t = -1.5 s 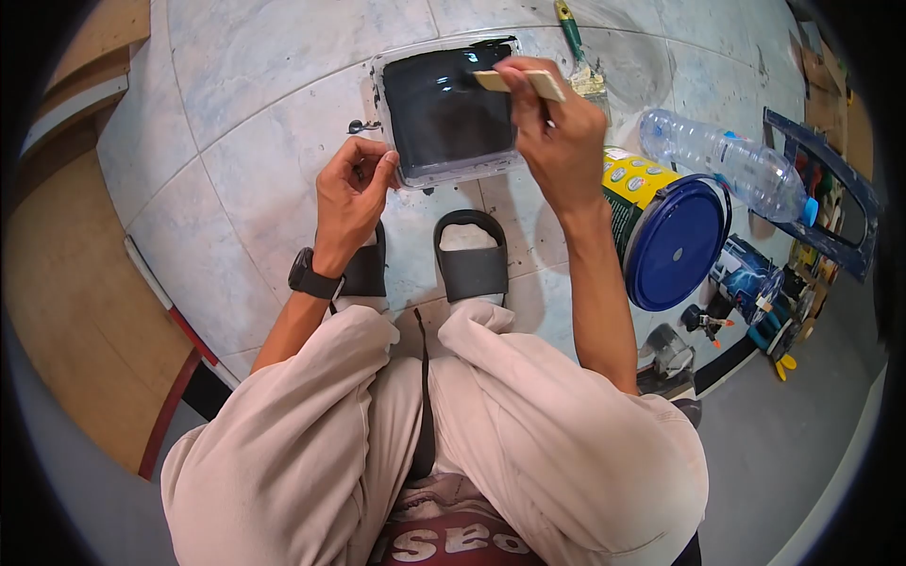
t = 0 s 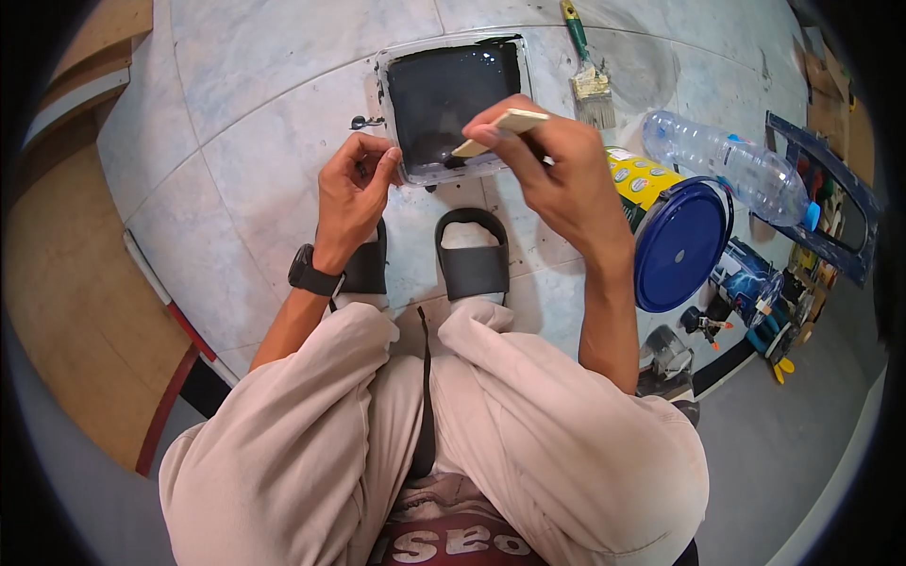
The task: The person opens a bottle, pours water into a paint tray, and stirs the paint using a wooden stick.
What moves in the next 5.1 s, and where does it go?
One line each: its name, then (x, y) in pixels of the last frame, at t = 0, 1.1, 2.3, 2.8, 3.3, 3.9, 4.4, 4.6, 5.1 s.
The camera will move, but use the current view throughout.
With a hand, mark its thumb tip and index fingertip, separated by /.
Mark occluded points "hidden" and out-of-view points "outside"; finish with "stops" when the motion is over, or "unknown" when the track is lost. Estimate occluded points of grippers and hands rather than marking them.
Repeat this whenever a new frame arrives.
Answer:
flat wooden stirring stick: (486, 137) (515, 130) (484, 145) (527, 124) (519, 113) (529, 126) (494, 123) (511, 111) (612, 159)
right hand: (476, 136)/(479, 133) (510, 122)/(522, 124) (484, 145)/(488, 132) (533, 132)/(534, 117) (513, 131)/(513, 108) (518, 148)/(522, 125) (527, 114)/(511, 116) (581, 108)/(542, 106) (746, 264)/(694, 193)

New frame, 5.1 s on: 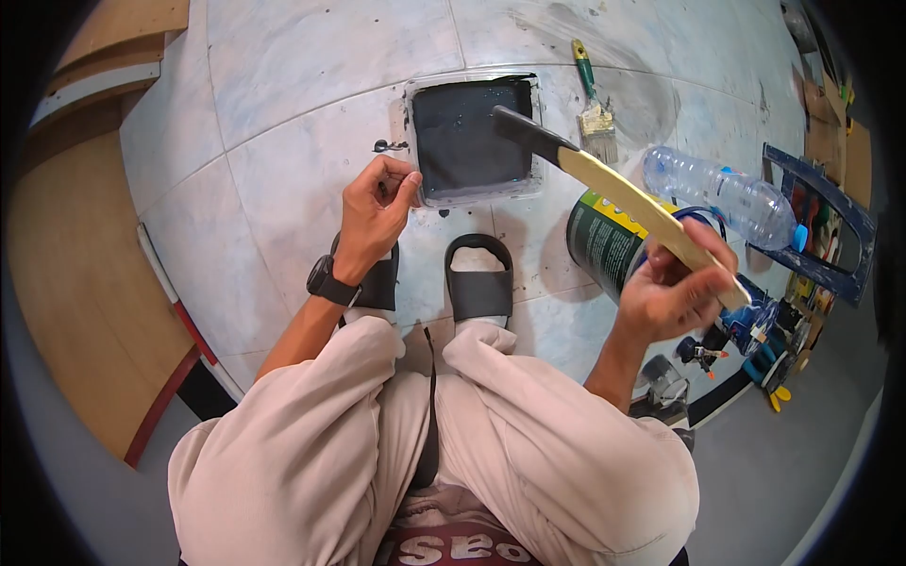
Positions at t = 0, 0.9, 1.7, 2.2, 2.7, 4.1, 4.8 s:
flat wooden stirring stick: (612, 188) (583, 158) (467, 155) (504, 141) (495, 145) (492, 155) (498, 159)
right hand: (729, 276)/(683, 217) (689, 189)/(646, 166) (487, 186)/(471, 163) (510, 176)/(506, 151) (507, 153)/(508, 144) stops

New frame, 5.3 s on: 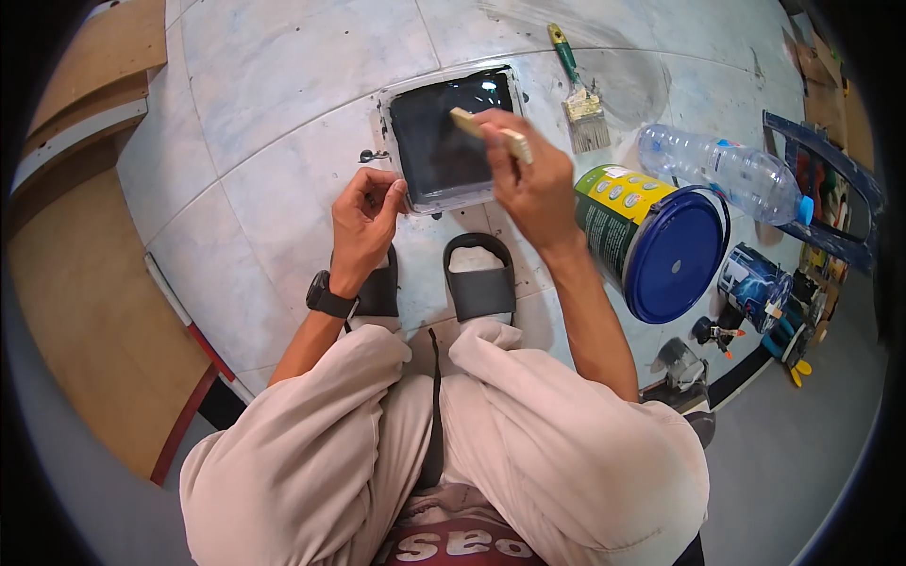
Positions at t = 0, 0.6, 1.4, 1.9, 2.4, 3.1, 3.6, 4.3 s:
flat wooden stirring stick: (478, 127) (495, 123) (482, 139) (479, 151) (462, 135) (455, 126) (517, 149) (497, 163)
right hand: (491, 129)/(490, 125) (506, 121)/(504, 121) (496, 137)/(494, 133) (482, 150)/(483, 144) (470, 138)/(469, 134) (454, 126)/(459, 120) (528, 137)/(528, 139) (497, 146)/(501, 145)

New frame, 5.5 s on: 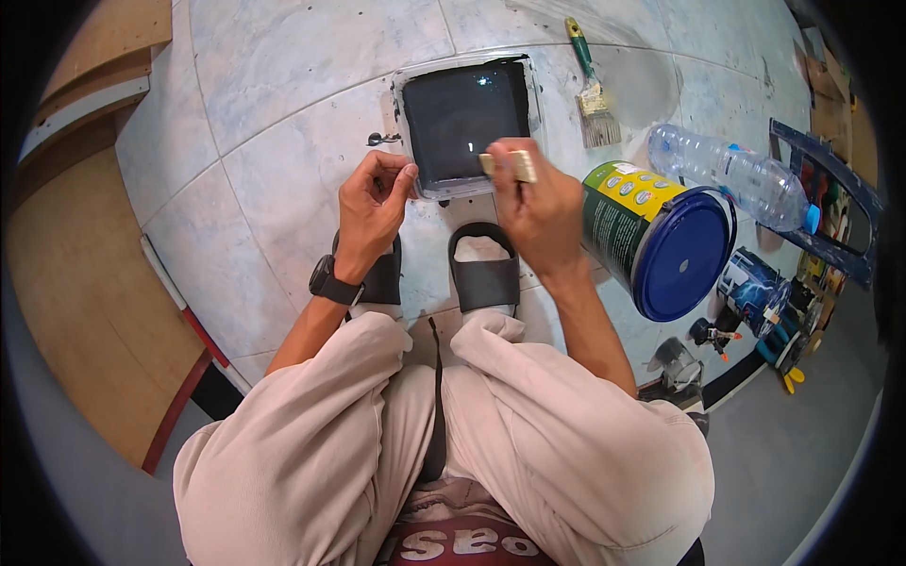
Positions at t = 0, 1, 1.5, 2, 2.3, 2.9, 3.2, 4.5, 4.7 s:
flat wooden stirring stick: (501, 164) (469, 167) (513, 149) (519, 139) (486, 146) (502, 155) (502, 153) (540, 134) (512, 163)
right hand: (497, 148)/(503, 150) (473, 156)/(480, 156) (516, 140)/(518, 141) (525, 132)/(526, 133) (494, 135)/(495, 133) (518, 134)/(515, 136) (516, 138)/(515, 136) (539, 124)/(544, 128) (508, 146)/(516, 153)

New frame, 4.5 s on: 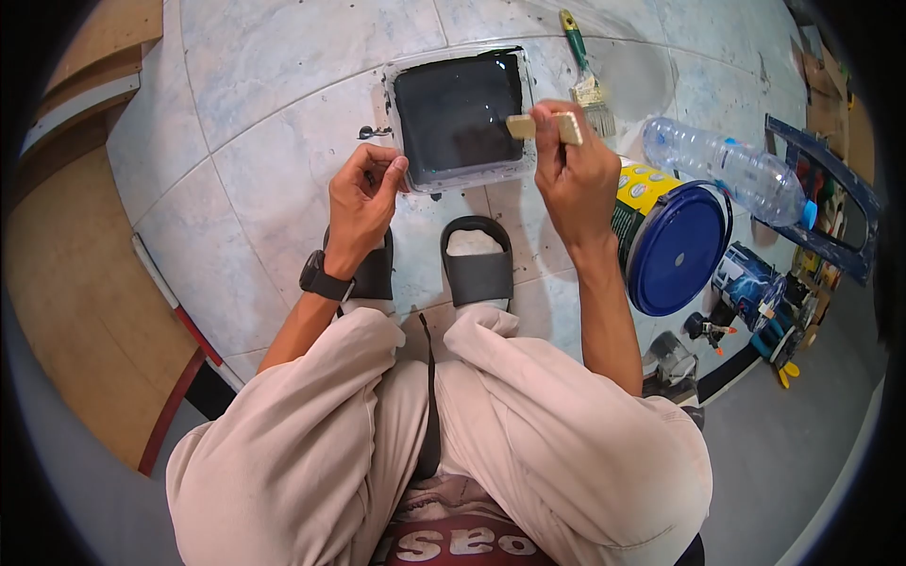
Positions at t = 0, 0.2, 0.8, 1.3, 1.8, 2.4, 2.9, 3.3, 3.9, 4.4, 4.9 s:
flat wooden stirring stick: (534, 126) (505, 155) (534, 148) (465, 164) (523, 149) (534, 113) (511, 96) (478, 151) (528, 145) (491, 138) (521, 118)
right hand: (533, 116)/(538, 119) (500, 137)/(509, 145) (552, 127)/(552, 135) (447, 157)/(463, 167) (524, 122)/(526, 151) (531, 96)/(535, 111) (506, 89)/(515, 100) (475, 138)/(481, 147) (534, 117)/(534, 126) (497, 110)/(497, 113) (513, 91)/(513, 95)

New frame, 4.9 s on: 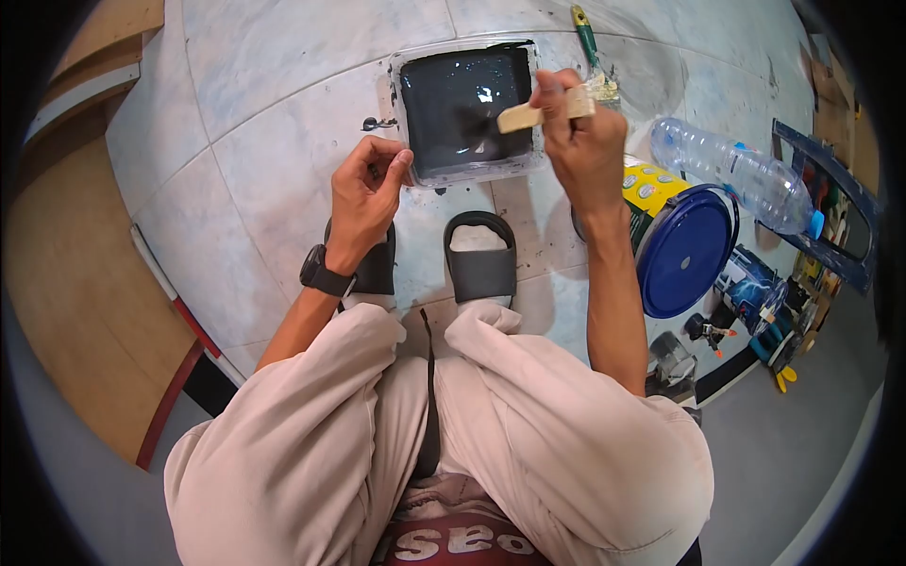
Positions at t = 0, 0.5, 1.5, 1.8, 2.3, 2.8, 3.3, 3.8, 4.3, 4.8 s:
flat wooden stirring stick: (532, 115) (546, 149) (504, 101) (479, 147) (470, 147) (468, 146) (471, 133) (458, 128) (498, 143) (480, 136)
right hand: (526, 86)/(524, 90) (537, 130)/(552, 144) (509, 79)/(514, 91) (476, 114)/(484, 121) (468, 116)/(477, 124) (463, 111)/(473, 121) (469, 107)/(480, 119) (445, 97)/(458, 108) (491, 110)/(502, 123) (468, 101)/(482, 112)

